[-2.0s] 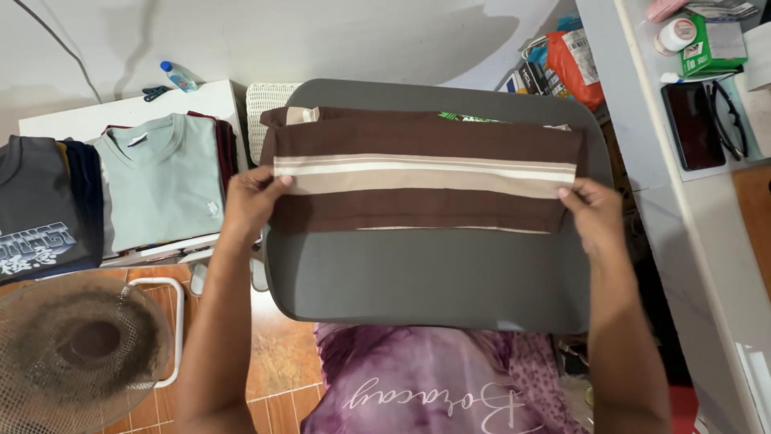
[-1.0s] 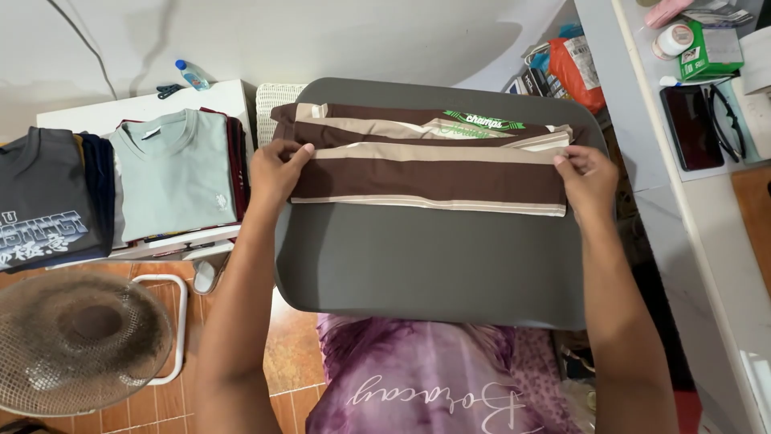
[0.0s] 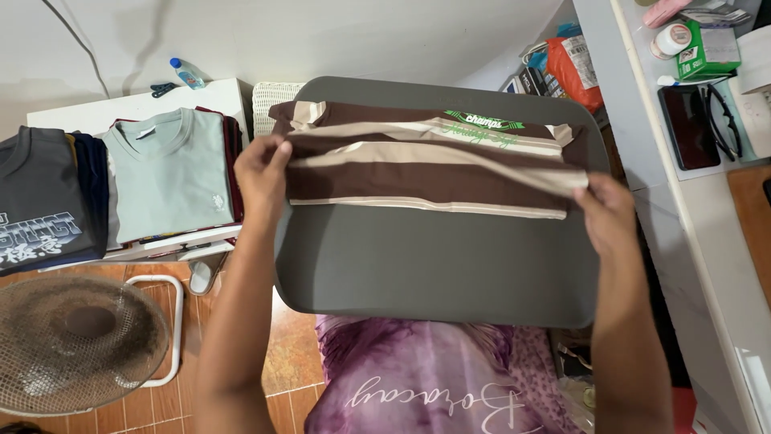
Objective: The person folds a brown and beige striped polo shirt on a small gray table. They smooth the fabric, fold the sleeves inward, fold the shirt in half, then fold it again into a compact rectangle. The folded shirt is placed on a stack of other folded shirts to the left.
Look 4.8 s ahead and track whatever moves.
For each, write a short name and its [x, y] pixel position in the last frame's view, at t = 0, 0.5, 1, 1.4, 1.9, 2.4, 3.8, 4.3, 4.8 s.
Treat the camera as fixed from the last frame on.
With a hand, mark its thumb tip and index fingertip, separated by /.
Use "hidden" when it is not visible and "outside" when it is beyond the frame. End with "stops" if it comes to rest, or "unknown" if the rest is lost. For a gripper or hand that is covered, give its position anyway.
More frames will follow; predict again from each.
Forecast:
brown and beige striped polo shirt: [428, 160] [424, 159] [424, 164] [423, 162] [429, 159] [437, 172] [446, 75] [430, 109] [428, 132]
left hand: [290, 147]/[287, 146] [307, 165]/[291, 160] [281, 158]/[284, 162] [316, 163]/[311, 161] [304, 143]/[293, 137] [312, 192]/[316, 190] [271, 31]/[291, 33] [283, 96]/[297, 90] [293, 153]/[292, 160]
right hand: [579, 185]/[581, 174] [547, 188]/[546, 185] [546, 227]/[545, 212] [547, 177]/[541, 183] [560, 183]/[556, 178] [586, 203]/[575, 200] [615, 47]/[602, 45] [586, 99]/[572, 94] [574, 166]/[570, 170]

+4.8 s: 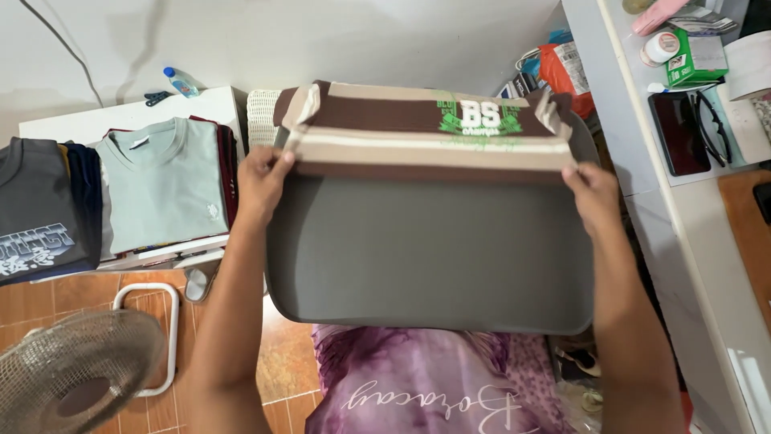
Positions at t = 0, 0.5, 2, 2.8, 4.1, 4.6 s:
brown and beige striped polo shirt: [424, 133] [424, 163] [428, 183] [422, 196] stops
left hand: [291, 154]/[290, 162] [288, 224]/[280, 226] [387, 135]/[369, 100] [435, 207]/[431, 168] [505, 149]/[503, 115] [489, 170]/[487, 132]
right hand: [570, 166]/[565, 170] [561, 236]/[572, 235] [413, 229]/[412, 194] [508, 217]/[530, 187] [508, 157]/[533, 129] [520, 193]/[540, 163]

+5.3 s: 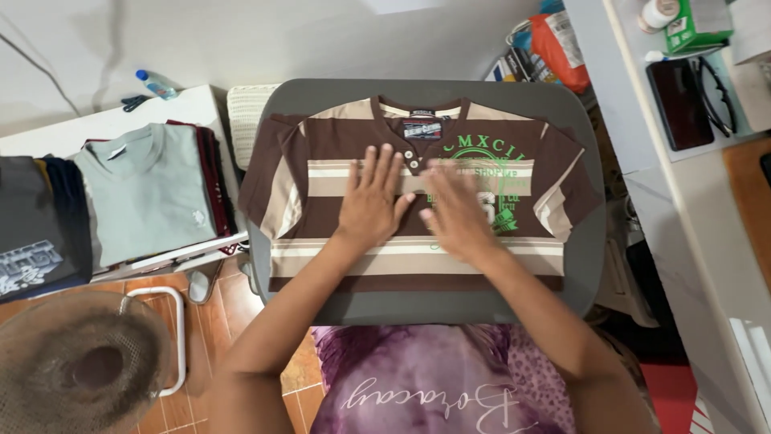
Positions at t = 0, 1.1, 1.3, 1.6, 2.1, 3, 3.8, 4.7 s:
brown and beige striped polo shirt: [417, 197] [410, 201] [418, 201] [419, 202] [412, 198] [415, 200] [417, 196] [412, 215]
left hand: [410, 195]/[394, 152] [339, 155]/[321, 120] [344, 173]/[321, 138] [349, 220]/[330, 181] [370, 238]/[352, 192] [291, 147]/[281, 126] [311, 140]/[299, 122] [318, 240]/[314, 210]
right hand: [430, 211]/[441, 173] [359, 148]/[358, 110] [363, 152]/[365, 115] [380, 179]/[378, 143] [462, 225]/[471, 187] [552, 157]/[558, 143] [528, 141]/[537, 133] [537, 249]/[533, 221]

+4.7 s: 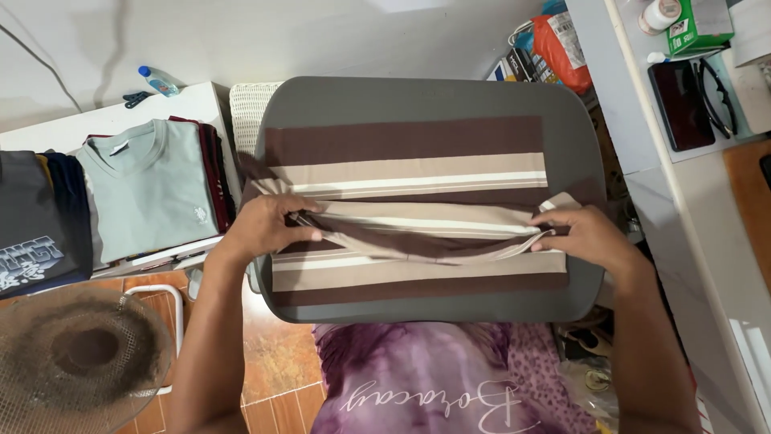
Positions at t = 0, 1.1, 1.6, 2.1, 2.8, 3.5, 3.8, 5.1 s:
brown and beige striped polo shirt: [413, 212] [407, 178] [423, 174] [409, 198] [399, 212] [407, 165] [406, 174] [392, 65]
left hand: [320, 237]/[316, 208] [291, 200]/[267, 184] [375, 225]/[370, 212] [430, 191]/[451, 154] [321, 197]/[310, 178] [291, 209]/[300, 187] [312, 230]/[338, 201] [229, 60]/[230, 63]
right hand: [538, 246]/[533, 218] [534, 203]/[548, 195] [490, 161]/[491, 146] [445, 197]/[431, 188] [482, 158]/[487, 148] [519, 205]/[519, 179] [500, 215]/[483, 197] [544, 73]/[557, 53]

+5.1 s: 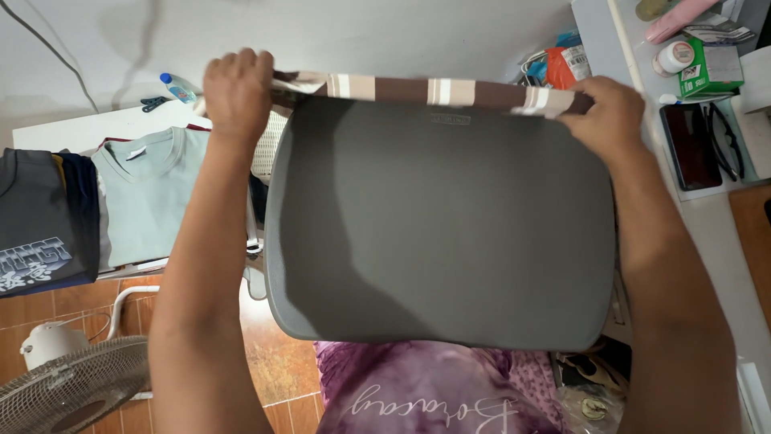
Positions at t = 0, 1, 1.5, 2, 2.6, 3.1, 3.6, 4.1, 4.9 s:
brown and beige striped polo shirt: [416, 92] [423, 158] [423, 152] [431, 130] [423, 168] [418, 177] [418, 193] [421, 181] [419, 175]
left hand: [258, 72]/[259, 76] [278, 192]/[294, 170] [289, 192]/[299, 171] [264, 121]/[272, 118] [297, 237]/[306, 209] [283, 252]/[298, 233] [285, 287]/[291, 269] [300, 206]/[278, 192] [319, 171]/[293, 173]
right hand: [560, 112]/[575, 95] [552, 226]/[552, 209] [569, 206]/[564, 197] [614, 163]/[600, 156] [572, 246]/[558, 232] [576, 251]/[561, 237] [577, 284]/[567, 273] [589, 235]/[586, 223] [566, 214]/[571, 192]

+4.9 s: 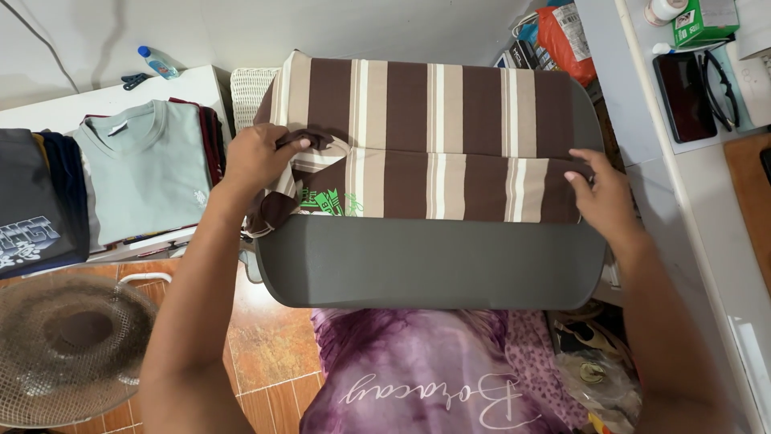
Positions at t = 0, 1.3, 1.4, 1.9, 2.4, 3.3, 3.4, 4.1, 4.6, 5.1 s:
brown and beige striped polo shirt: [413, 142] [417, 143] [417, 143] [415, 150] [400, 155] stops
left hand: [309, 144]/[283, 149] [424, 210]/[428, 172] [415, 210]/[419, 168] [400, 219]/[389, 170] [354, 233]/[343, 201] [221, 184]/[236, 191] [225, 182]/[239, 194] [234, 149]/[279, 156] [256, 160]/[273, 157] [253, 178]/[224, 155]
right hand: [568, 175]/[572, 151] [437, 207]/[438, 166] [458, 202]/[464, 160] [520, 203]/[538, 167] [408, 204]/[417, 157] [323, 107]/[324, 101] [315, 125]/[324, 98] [313, 139]/[312, 132] [361, 169]/[330, 162] [346, 196]/[326, 187]

